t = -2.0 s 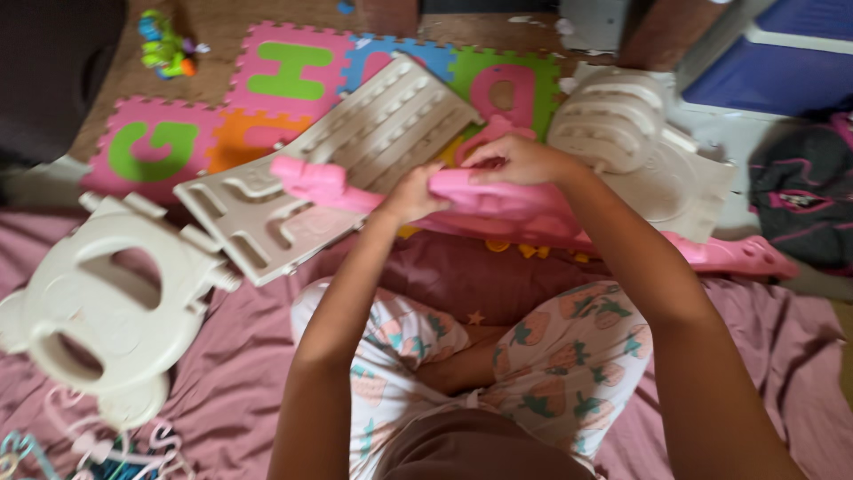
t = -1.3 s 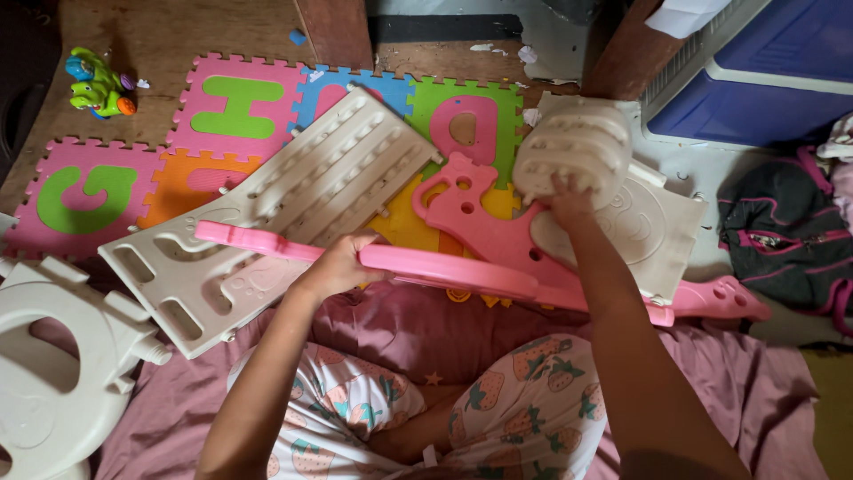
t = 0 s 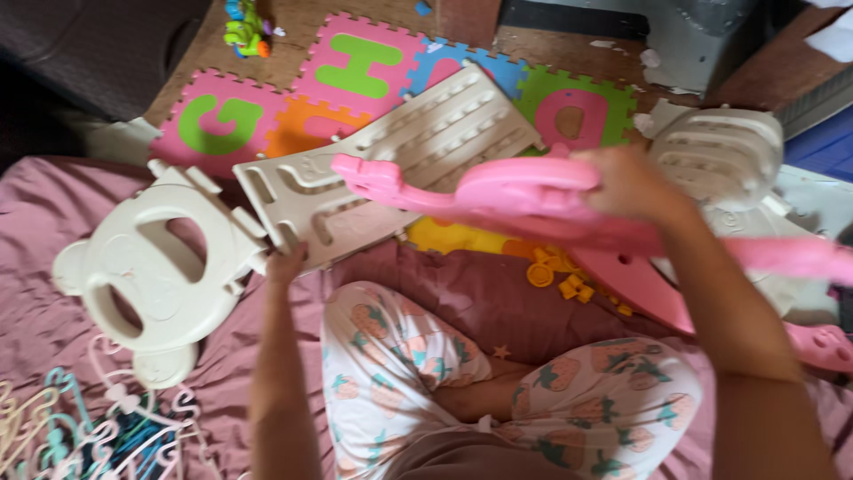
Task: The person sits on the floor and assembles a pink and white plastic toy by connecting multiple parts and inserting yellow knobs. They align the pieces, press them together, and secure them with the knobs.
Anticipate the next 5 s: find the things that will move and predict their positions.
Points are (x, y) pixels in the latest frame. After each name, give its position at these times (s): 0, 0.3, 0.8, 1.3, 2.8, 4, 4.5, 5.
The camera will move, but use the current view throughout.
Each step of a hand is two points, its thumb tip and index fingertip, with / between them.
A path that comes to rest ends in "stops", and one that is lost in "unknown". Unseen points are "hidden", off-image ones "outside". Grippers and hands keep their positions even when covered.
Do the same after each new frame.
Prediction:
pink rocker side panel: (546, 207) (536, 197) (565, 230) (524, 236) (476, 244) (497, 235) (511, 211) (552, 212)
white ridged curved panel: (393, 160) (388, 159) (415, 182) (398, 206) (428, 161) (364, 219) (496, 178) (536, 166)
left hand: (308, 238)/(285, 248) (299, 233)/(284, 226) (284, 223)/(301, 222) (290, 239)/(302, 235) (297, 183)/(281, 153) (261, 226)/(272, 209) (262, 196)/(269, 185) (301, 188)/(303, 175)
right hand: (584, 198)/(568, 179) (603, 145)/(590, 114) (659, 92)/(626, 68) (586, 123)/(555, 99) (535, 232)/(556, 226) (532, 60)/(532, 49) (546, 44)/(540, 31) (580, 31)/(572, 21)

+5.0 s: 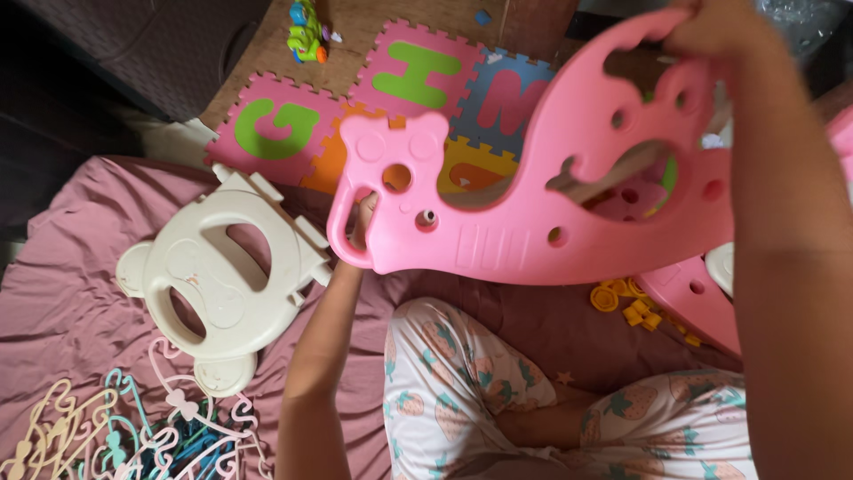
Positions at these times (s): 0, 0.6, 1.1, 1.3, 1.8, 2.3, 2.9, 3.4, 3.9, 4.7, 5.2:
pink rocker side panel: (626, 227) (559, 223) (542, 201) (535, 198) (523, 205) (510, 190) (496, 171) (492, 166) (496, 158) (484, 152) (488, 152)
white ridged curved panel: (613, 180) (540, 184) (548, 186) (555, 186) (538, 189) (534, 174) (515, 163) (514, 142) (459, 218) stops
pink rocker side panel: (700, 296) (700, 296) (700, 296) (700, 296) (700, 296) (700, 296) (700, 296) (700, 296) (700, 296) (700, 296) (759, 295)
left hand: (376, 195)/(373, 182) (304, 209)/(304, 197) (306, 212)/(307, 201) (305, 208)/(306, 198) (299, 203)/(300, 193) (294, 190)/(297, 182) (294, 178)/(298, 170) (296, 199)/(300, 192) (443, 202)/(420, 129) (428, 221)/(417, 140) (426, 219)/(418, 141)
right hand: (674, 48)/(663, 38) (603, 20)/(595, 11) (519, 18)/(515, 14) (513, 34)/(502, 24) (498, 59)/(493, 34) (479, 92)/(492, 48) (519, 221)/(498, 185) (527, 204)/(493, 168) (532, 195)/(491, 159) (632, 145)/(642, 126) (596, 204)/(608, 179)

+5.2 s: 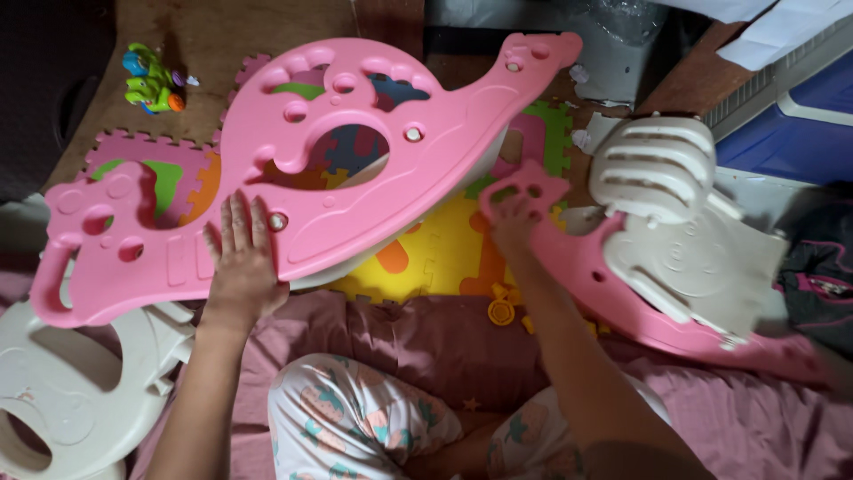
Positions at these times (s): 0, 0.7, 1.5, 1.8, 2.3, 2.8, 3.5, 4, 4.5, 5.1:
pink rocker side panel: (340, 197) (355, 209) (349, 246) (347, 250) (357, 244) (352, 248) (362, 240) stops
pink rocker side panel: (626, 307) (642, 303) (681, 341) (664, 338) stops
yellow screw knob: hidden hidden hidden hidden hidden hidden (552, 164) (564, 169) stops
left hand: (282, 280)/(249, 198) (277, 294)/(259, 208) (293, 314)/(261, 223) (323, 322)/(265, 223) (323, 271)/(259, 219) (319, 270)/(263, 219) (324, 249)/(279, 209) (396, 302)/(383, 231) stops
right hand: (493, 223)/(499, 197) (539, 117)/(525, 114) (563, 216)/(554, 218) (547, 272)/(556, 269) (526, 291)/(536, 283) (547, 298)/(568, 283) (550, 175)/(547, 156) (567, 182)/(562, 163) (568, 176)/(553, 169) (570, 167)/(577, 156)

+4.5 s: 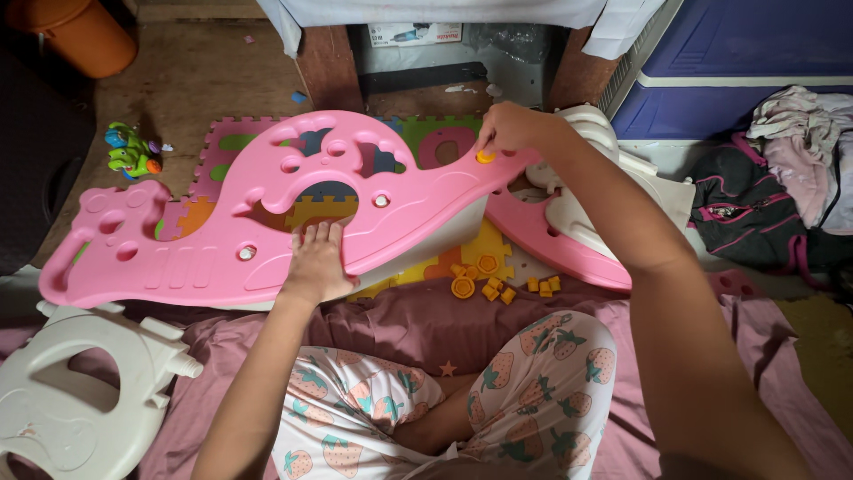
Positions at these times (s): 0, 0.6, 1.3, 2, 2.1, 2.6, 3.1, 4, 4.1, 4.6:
right hand: (489, 154)/(476, 151) (492, 149)/(496, 139) (492, 154)/(493, 148) (495, 156)/(488, 158) (501, 156)/(496, 158) (493, 159)/(485, 150) (487, 160)/(490, 150) (491, 160)/(482, 152) (492, 156)/(487, 152) (498, 156)/(482, 147)

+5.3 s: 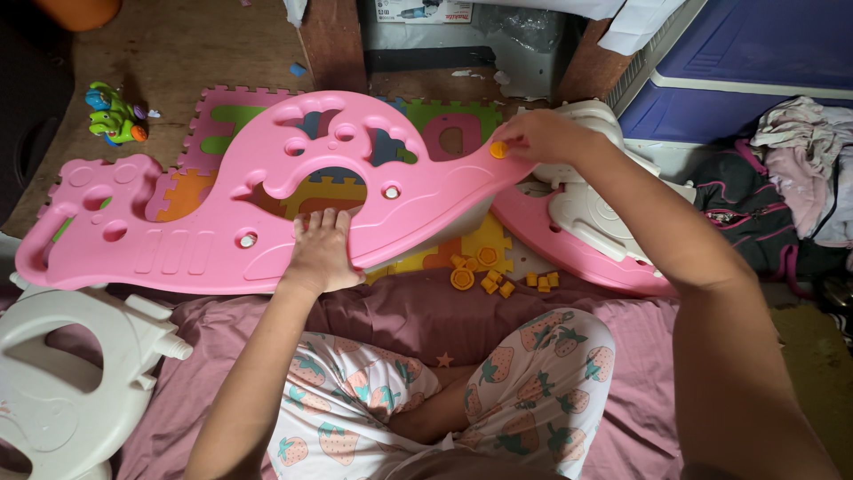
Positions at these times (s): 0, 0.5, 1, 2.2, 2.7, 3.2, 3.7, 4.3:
right hand: (512, 155)/(497, 143) (494, 136)/(506, 148) (494, 149)/(497, 139) (483, 141)/(497, 146) (508, 153)/(508, 143) (502, 156)/(503, 147) (550, 157)/(556, 146) (458, 258)/(465, 257)

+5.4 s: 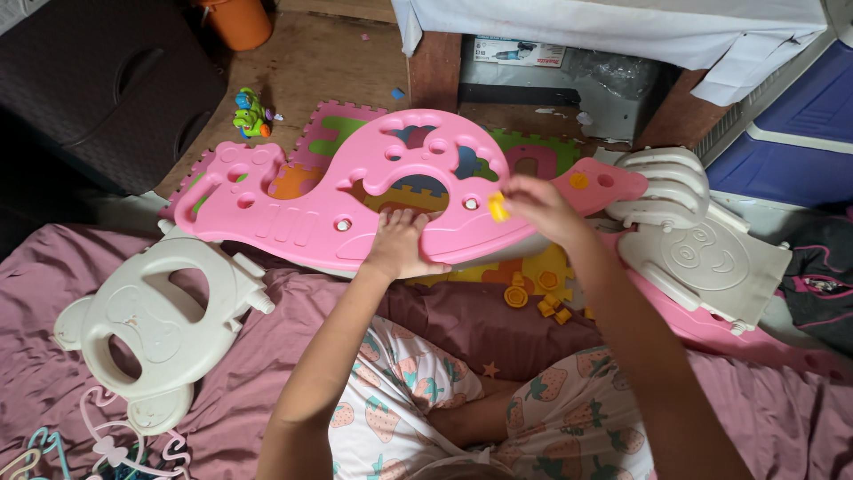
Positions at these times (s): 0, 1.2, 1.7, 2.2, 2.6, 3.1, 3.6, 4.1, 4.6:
pink rocker side panel: (407, 220) (407, 237) stops
yellow screw knob: (498, 207) (469, 207) stops
left hand: (447, 272)/(426, 214) (350, 194)/(321, 181) (359, 185)/(319, 185) stops
right hand: (507, 207)/(502, 195) (477, 213)/(471, 203) (473, 201)/(477, 198) (474, 198)/(478, 197) (493, 200)/(477, 188) (479, 211)/(460, 197) (473, 204)/(482, 199) (481, 204)/(483, 207) (480, 211)/(477, 194)

